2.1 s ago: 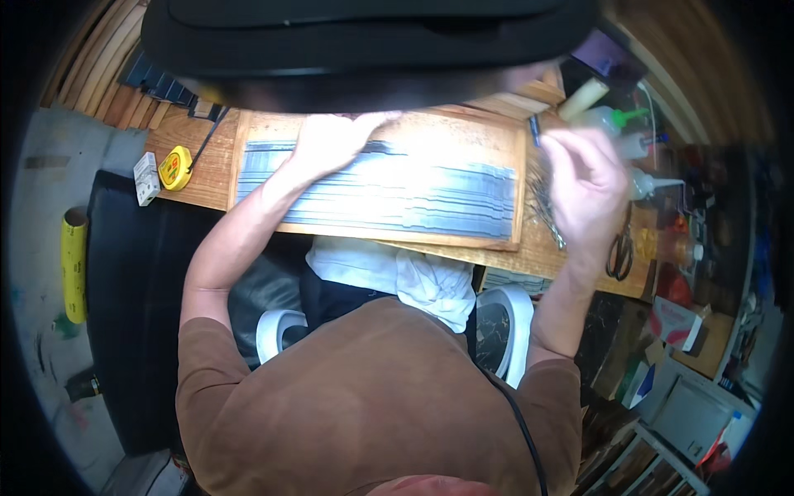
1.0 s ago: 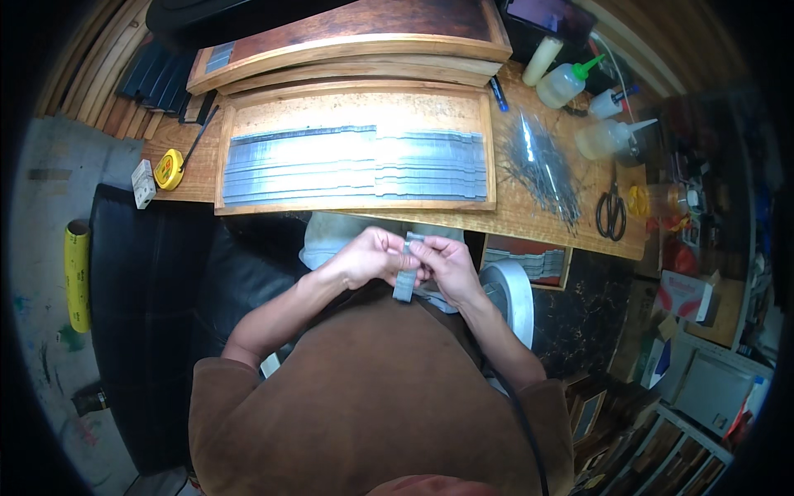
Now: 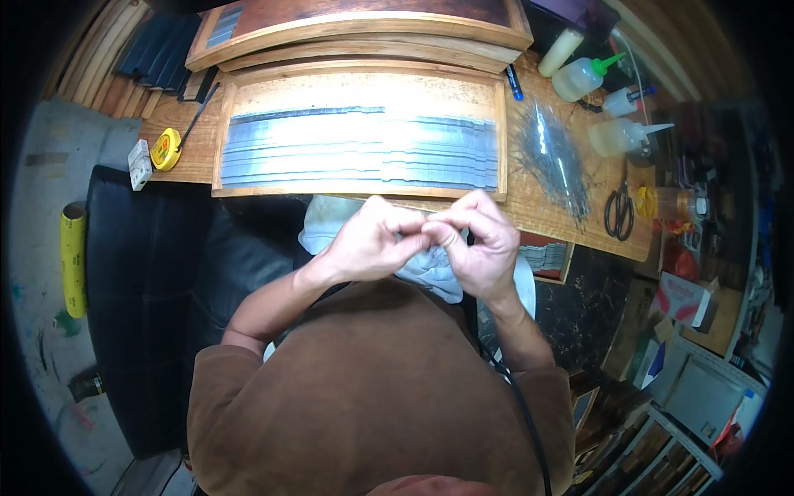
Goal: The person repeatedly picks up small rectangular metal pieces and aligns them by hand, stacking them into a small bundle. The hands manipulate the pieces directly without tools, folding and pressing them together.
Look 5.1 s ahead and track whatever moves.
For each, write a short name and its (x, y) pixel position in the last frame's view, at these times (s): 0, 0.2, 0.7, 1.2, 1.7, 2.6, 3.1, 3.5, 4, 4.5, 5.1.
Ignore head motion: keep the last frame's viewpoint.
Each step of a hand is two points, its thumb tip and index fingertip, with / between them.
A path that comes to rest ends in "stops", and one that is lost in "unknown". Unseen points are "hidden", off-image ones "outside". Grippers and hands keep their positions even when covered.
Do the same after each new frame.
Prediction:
small bundle of thin metal strips: (426, 231) (407, 261) (383, 246) (348, 226) (351, 231) (357, 241) (357, 250) stops
left hand: (433, 240)/(436, 242) (419, 251)/(427, 253) (385, 246)/(398, 241) (359, 228)/(360, 226) (363, 237)/(364, 235) (372, 248)/(373, 246) (370, 259)/(373, 250) (371, 257)/(358, 266) (370, 259)/(357, 269) (372, 259)/(366, 263) (376, 256)/(370, 261)
right hand: (426, 228)/(429, 218) (416, 234)/(409, 233) (386, 247)/(381, 231) (353, 231)/(348, 214) (355, 239)/(350, 223) (356, 239)/(356, 232) (359, 257)/(357, 242) (358, 260)/(357, 246) (359, 262)/(357, 248) (361, 257)/(360, 248) (364, 251)/(361, 242)

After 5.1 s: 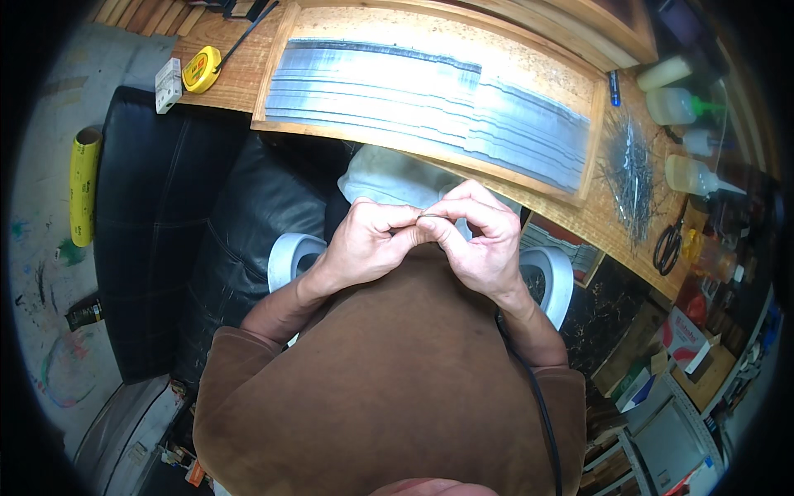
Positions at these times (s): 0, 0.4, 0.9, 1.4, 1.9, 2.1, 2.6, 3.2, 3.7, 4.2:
small bundle of thin metal strips: (419, 218) (439, 209) (495, 211) (494, 200) (472, 241) (458, 225) (452, 232) (424, 223) stops
left hand: (435, 230)/(426, 233) (451, 213)/(466, 195) (497, 204)/(509, 204) (492, 197)/(505, 198) (482, 248)/(484, 246) (472, 223)/(475, 230) (457, 242)/(463, 241) (430, 230)/(437, 222) (427, 231)/(440, 219) (427, 226)/(441, 213)
right hand: (426, 223)/(426, 213) (610, 217)/(617, 213) (497, 213)/(504, 200) (495, 206)/(504, 185) (478, 223)/(479, 212) (473, 202)/(462, 207) (451, 220)/(448, 215) (431, 229)/(428, 213) stops

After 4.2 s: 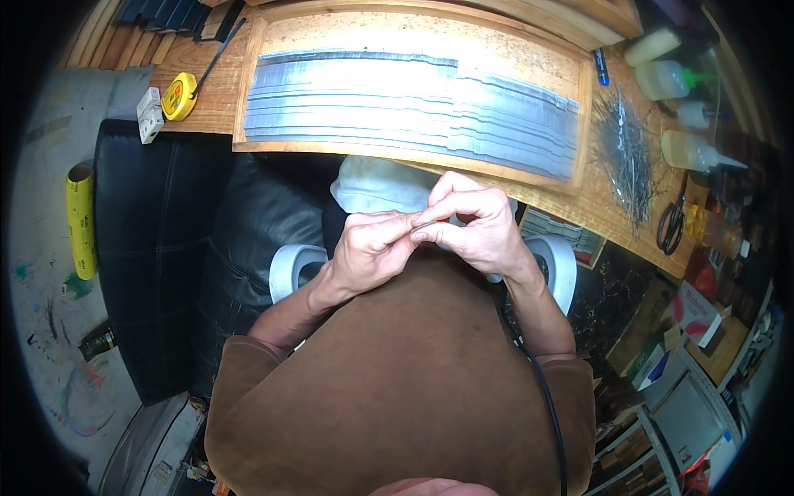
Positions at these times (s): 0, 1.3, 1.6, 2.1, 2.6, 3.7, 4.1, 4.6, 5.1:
small bundle of thin metal strips: (412, 229) (415, 212) (414, 212) (414, 212) (417, 213) (417, 213) (419, 211) (422, 210) (416, 200)
left hand: (418, 229)/(432, 215) (421, 222)/(425, 216) (421, 223)/(428, 216) (427, 222)/(436, 208) (426, 222)/(437, 209) (426, 222)/(436, 208) (430, 221)/(439, 209) (433, 222)/(441, 212) (436, 208)/(446, 196)
right hand: (418, 236)/(413, 221) (420, 223)/(420, 204) stops

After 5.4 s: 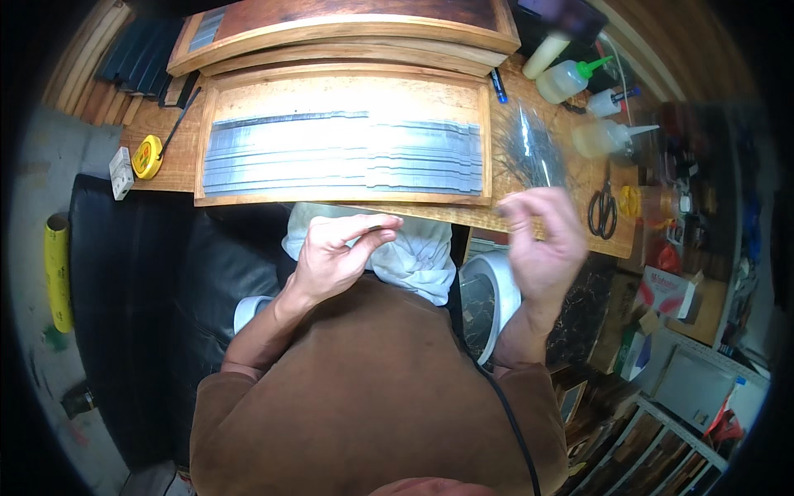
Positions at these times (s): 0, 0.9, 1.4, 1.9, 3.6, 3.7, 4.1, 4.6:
small bundle of thin metal strips: (376, 229) (401, 233) (385, 251) (355, 251) (377, 261) (378, 255) (377, 246) (363, 250)
left hand: (389, 233)/(399, 222) (407, 245)/(412, 244) (393, 246)/(397, 248) (373, 261)/(374, 257) (386, 252)/(396, 252) (386, 248)/(395, 250) (385, 253)/(387, 254) (372, 261)/(378, 249)
right hand: (506, 202)/(505, 201) (402, 237)/(403, 225) (388, 230)/(381, 232) (358, 249)/(356, 241) (383, 235)/(373, 234) (384, 231)/(373, 231) (374, 244)/(369, 235) (358, 258)/(357, 245)

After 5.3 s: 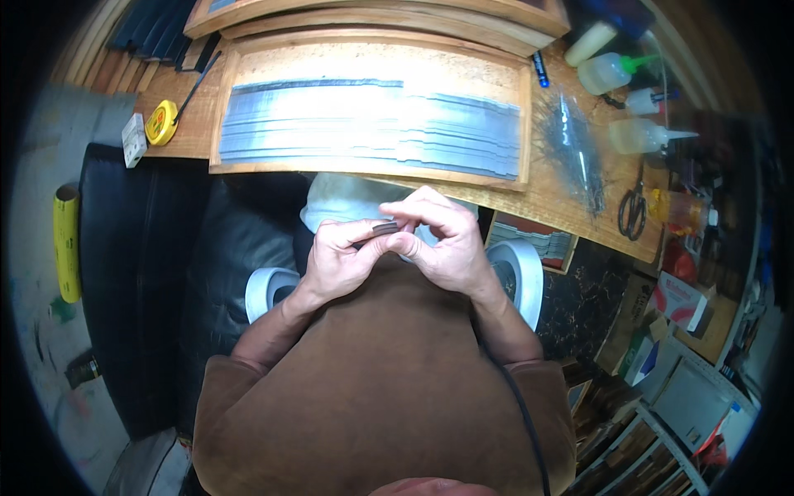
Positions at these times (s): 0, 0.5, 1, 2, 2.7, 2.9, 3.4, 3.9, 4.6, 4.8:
small bundle of thin metal strips: (385, 228) (385, 235) (384, 238) (405, 202) (403, 208) stops
left hand: (396, 238)/(403, 225) (394, 242)/(398, 225) (393, 242)/(400, 226) (414, 215)/(422, 208) stops
right hand: (387, 239)/(385, 214) (390, 240)/(387, 227) (388, 243)/(388, 232) (410, 210)/(412, 195) (408, 213)/(411, 197) (412, 214)/(416, 197) (412, 213)/(420, 206) stops

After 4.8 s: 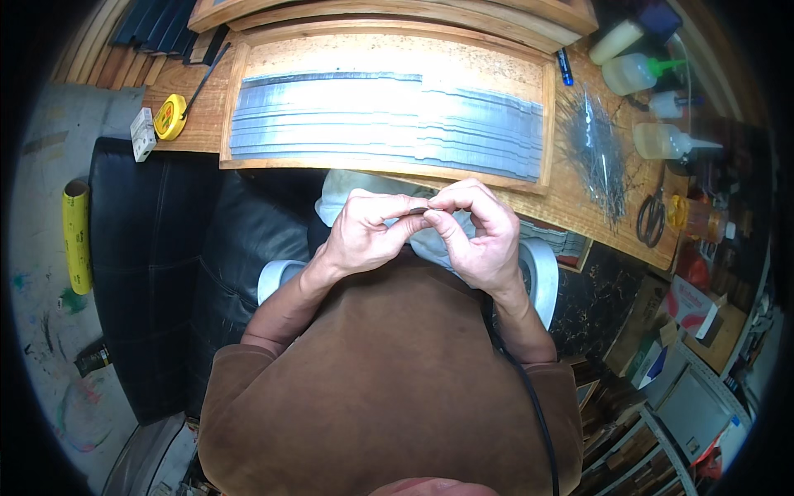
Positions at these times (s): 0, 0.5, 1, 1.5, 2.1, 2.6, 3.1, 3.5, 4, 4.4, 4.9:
small bundle of thin metal strips: (418, 211) (418, 216) (440, 197) (437, 194) (435, 193) (430, 220) (419, 225) (417, 225) (423, 245) stops
left hand: (427, 221)/(432, 205) (426, 222)/(435, 208) (441, 197)/(470, 189) (443, 197)/(447, 197) (441, 195)/(469, 185) (428, 227)/(445, 209) (424, 237)/(437, 225) (427, 241)/(437, 231) (422, 261)/(434, 248) (423, 265)/(433, 257) (423, 262)/(430, 253)
right hand: (430, 215)/(437, 208) (428, 217)/(429, 209) (442, 203)/(440, 180) (443, 200)/(444, 187) (446, 198)/(444, 184) (441, 227)/(440, 218) (431, 228)/(428, 220) (426, 230)/(423, 218) (446, 248)/(427, 224) (441, 254)/(424, 232) (449, 249)/(426, 231)

